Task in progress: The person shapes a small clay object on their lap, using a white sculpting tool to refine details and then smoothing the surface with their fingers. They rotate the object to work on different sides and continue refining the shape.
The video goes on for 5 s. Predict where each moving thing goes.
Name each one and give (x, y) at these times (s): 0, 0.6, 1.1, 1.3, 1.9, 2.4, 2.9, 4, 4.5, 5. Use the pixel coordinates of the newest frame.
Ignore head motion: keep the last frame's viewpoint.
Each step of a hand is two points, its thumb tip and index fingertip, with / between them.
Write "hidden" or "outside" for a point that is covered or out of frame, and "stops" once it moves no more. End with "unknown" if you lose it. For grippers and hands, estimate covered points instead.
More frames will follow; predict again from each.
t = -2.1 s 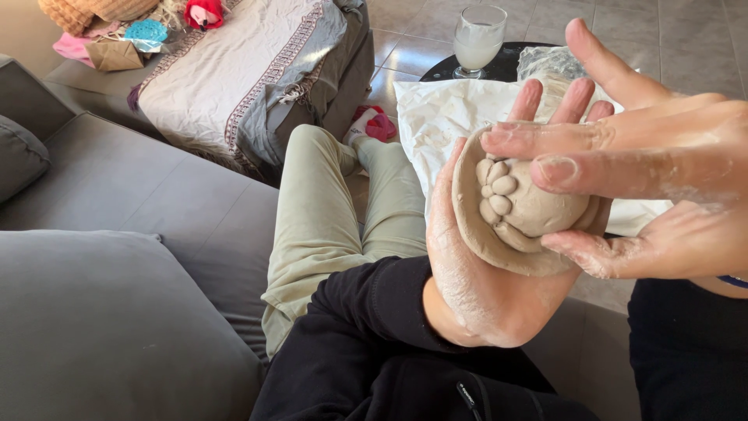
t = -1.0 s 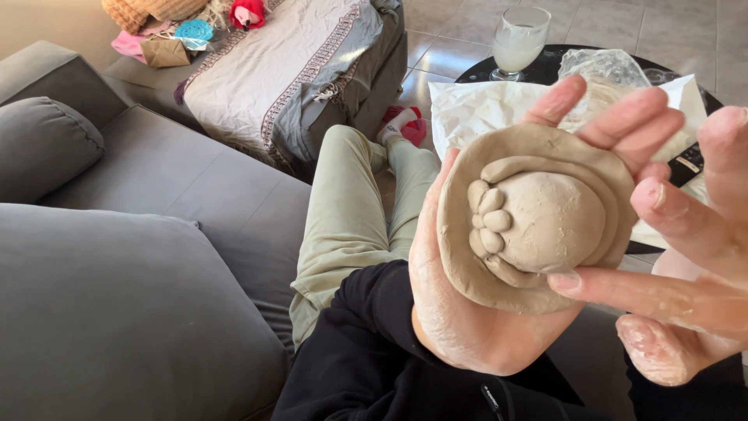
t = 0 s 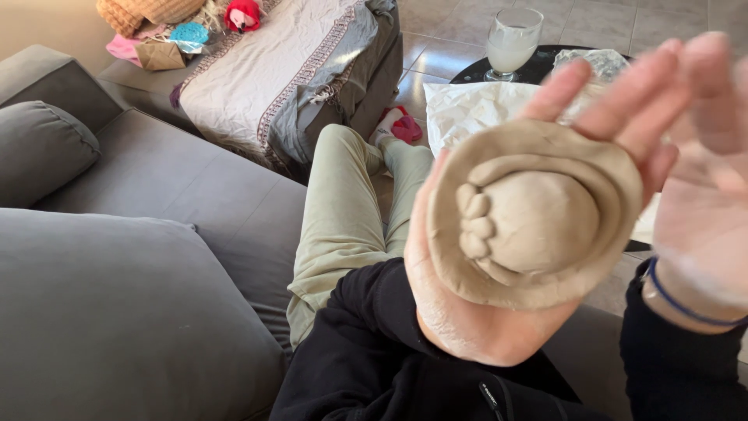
clay hat with flower: (534, 215) (487, 231) (479, 226) (482, 220) (506, 227) (465, 229) (458, 248) (482, 184) (544, 214) (552, 204)
thin clay strip: (573, 166) (497, 177) (486, 175) (487, 167) (511, 177) (459, 179) (431, 212) (467, 132) (544, 192) (559, 173)
left hand: (456, 118)/(596, 47) (410, 146)/(481, 75) (372, 182)/(452, 83) (373, 155)/(453, 66) (417, 154)/(512, 68) (415, 165)/(448, 103) (393, 255)/(356, 185) (652, 162)/(544, 72) (516, 176)/(554, 95) (449, 161)/(591, 114)
right hand: outside/(698, 157) (598, 305)/(567, 221) (565, 339)/(525, 255) (625, 360)/(543, 298) (622, 310)/(577, 223) (566, 320)/(528, 251) (547, 326)/(507, 274) (646, 307)/(593, 232) (610, 304)/(594, 248) (653, 227)/(582, 174)

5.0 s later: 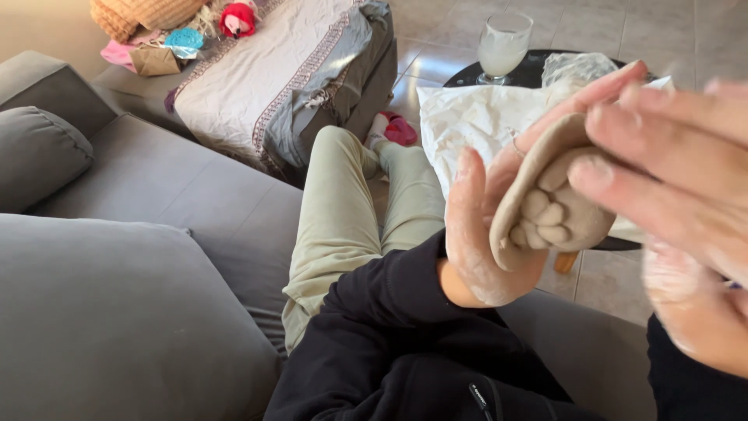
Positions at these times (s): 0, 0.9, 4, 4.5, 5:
clay hat with flower: (552, 199) (582, 204) (523, 149) (483, 134) (415, 95)
thin clay strip: (559, 170) (624, 195) hidden hidden (524, 98)
left hand: (455, 157)/(589, 114) (499, 169)/(573, 101) (453, 126)/(510, 75) (413, 113)/(461, 60) (355, 90)/(393, 59)
right hand: (647, 220)/(581, 170) (607, 208)/(618, 167) unknown

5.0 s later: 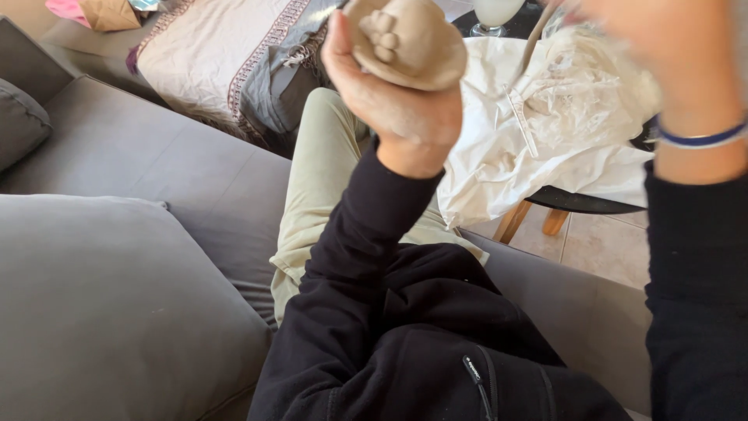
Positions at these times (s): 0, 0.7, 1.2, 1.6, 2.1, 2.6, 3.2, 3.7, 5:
clay hat with flower: (406, 42) (440, 63) (514, 214) (622, 289) (614, 323) (605, 325) (626, 339) (630, 316) (642, 292)
thin clay strip: (532, 41) (536, 119) stops
left hand: (336, 36)/outside (356, 54)/(407, 9) (411, 237)/(461, 114) (586, 352)/(574, 223) (730, 358)/outside (599, 302)/(629, 260) (602, 309)/(633, 275) (635, 311)/(650, 273) (621, 290)/(661, 240)
right hand: (554, 7)/(552, 4) (504, 102)/(507, 79) (545, 269)/(607, 244) (650, 296)/(691, 269) (656, 310)/(713, 323) (660, 326)/(687, 324) (676, 339)/(712, 342) (636, 333)/(647, 352) (620, 254)/(664, 235)

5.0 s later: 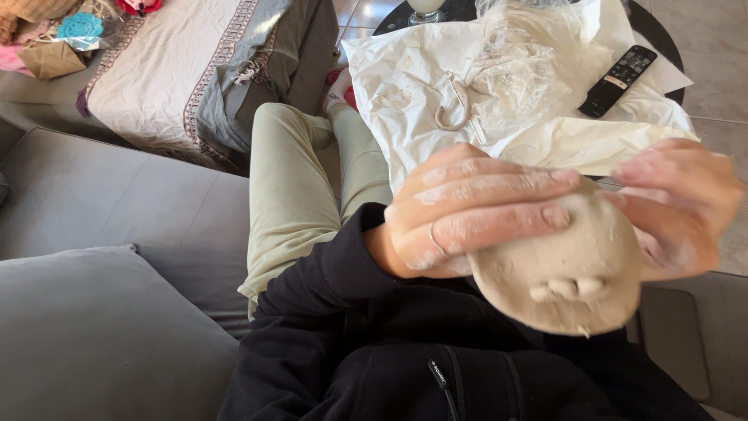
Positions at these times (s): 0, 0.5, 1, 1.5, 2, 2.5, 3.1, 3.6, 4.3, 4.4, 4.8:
clay hat with flower: (559, 262) (534, 186) (536, 165) (531, 155) (532, 145) (545, 120) (479, 121) (468, 132) (464, 159) (465, 154) (455, 142)
left hand: (545, 262)/(563, 209) (524, 181)/(527, 135) (505, 167)/(526, 113) (517, 162)/(500, 136) (522, 143)/(490, 138) (529, 125)/(505, 72) (420, 84)/(487, 71) (394, 82)/(477, 22) (377, 91)/(498, 26) (380, 85)/(490, 26) (387, 86)/(470, 30)
right hand: (566, 221)/(606, 195) (503, 200)/(567, 113) (518, 164)/(564, 113) (556, 155)/(529, 133) (560, 135)/(542, 121) (571, 113)/(559, 91) (484, 161)/(495, 101) (563, 230)/(523, 122) (558, 228)/(496, 121) (552, 206)/(493, 117) (523, 180)/(491, 121)

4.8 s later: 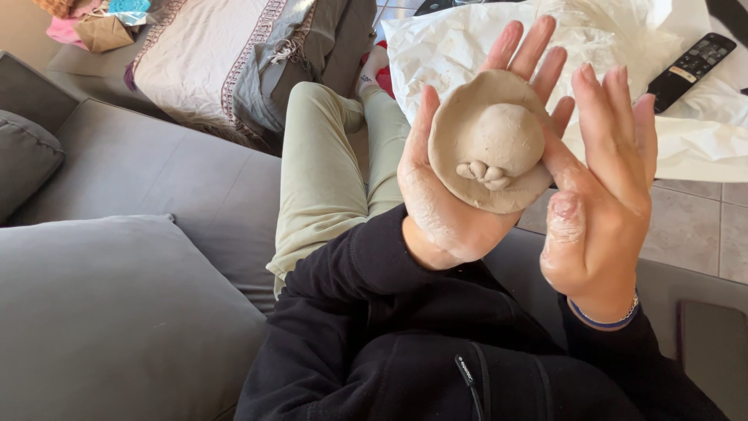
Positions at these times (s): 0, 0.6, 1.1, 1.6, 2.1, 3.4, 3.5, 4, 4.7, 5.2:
clay hat with flower: (492, 141) (485, 154) (455, 148) (473, 134) (527, 183) (498, 164) (487, 156) (483, 150) (491, 186) (472, 181)
left hand: (424, 81)/(518, 22) (410, 147)/(468, 52) (355, 156)/(422, 51) (382, 73)/(482, 2) (436, 97)/(643, 52) (412, 108)/(547, 34) (407, 102)/(528, 28) (416, 138)/(473, 57) (487, 202)/(508, 104) (423, 181)/(472, 106)
right hand: (567, 189)/(534, 121) (511, 219)/(516, 140) (509, 281)/(496, 179) (572, 262)/(505, 200) (723, 201)/(681, 122) (620, 246)/(537, 141) (589, 245)/(532, 145) (588, 238)/(541, 124) (517, 249)/(511, 149) (489, 281)/(478, 191)

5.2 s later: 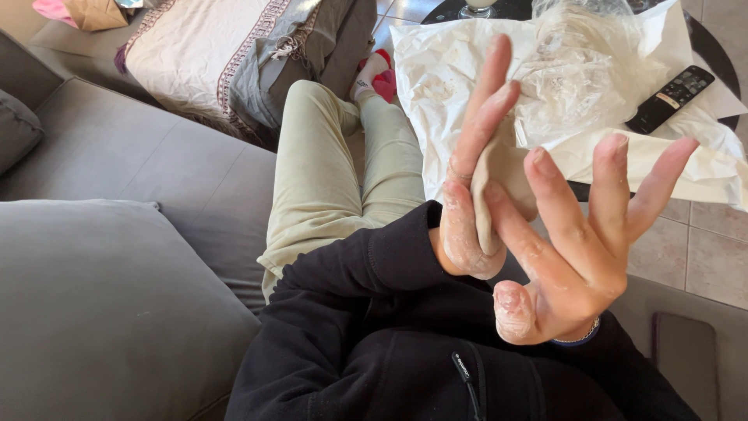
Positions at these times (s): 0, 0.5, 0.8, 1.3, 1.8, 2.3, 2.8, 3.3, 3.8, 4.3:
clay hat with flower: (500, 181) (487, 152) (496, 141) (561, 195) (566, 201) (545, 187) (520, 148) (517, 142) (489, 132) (471, 136)
left hand: (451, 178)/(507, 109) (432, 132)/(478, 67) (438, 93)/(503, 34) (528, 132)/(600, 153) (531, 135)/(605, 151) (503, 108)/(616, 87) (428, 60)/(579, 18) (411, 70)/(518, 4) (391, 76)/(481, 6) (381, 124)/(419, 33)
right hand: (510, 279)/(497, 193) (512, 254)/(485, 189) (608, 258)/(590, 140) (670, 264)/(562, 187) (619, 156)/(670, 116) (682, 175)/(581, 147) (661, 180)/(545, 123) (608, 190)/(544, 113) (558, 198)/(528, 115) (522, 226)/(508, 154)

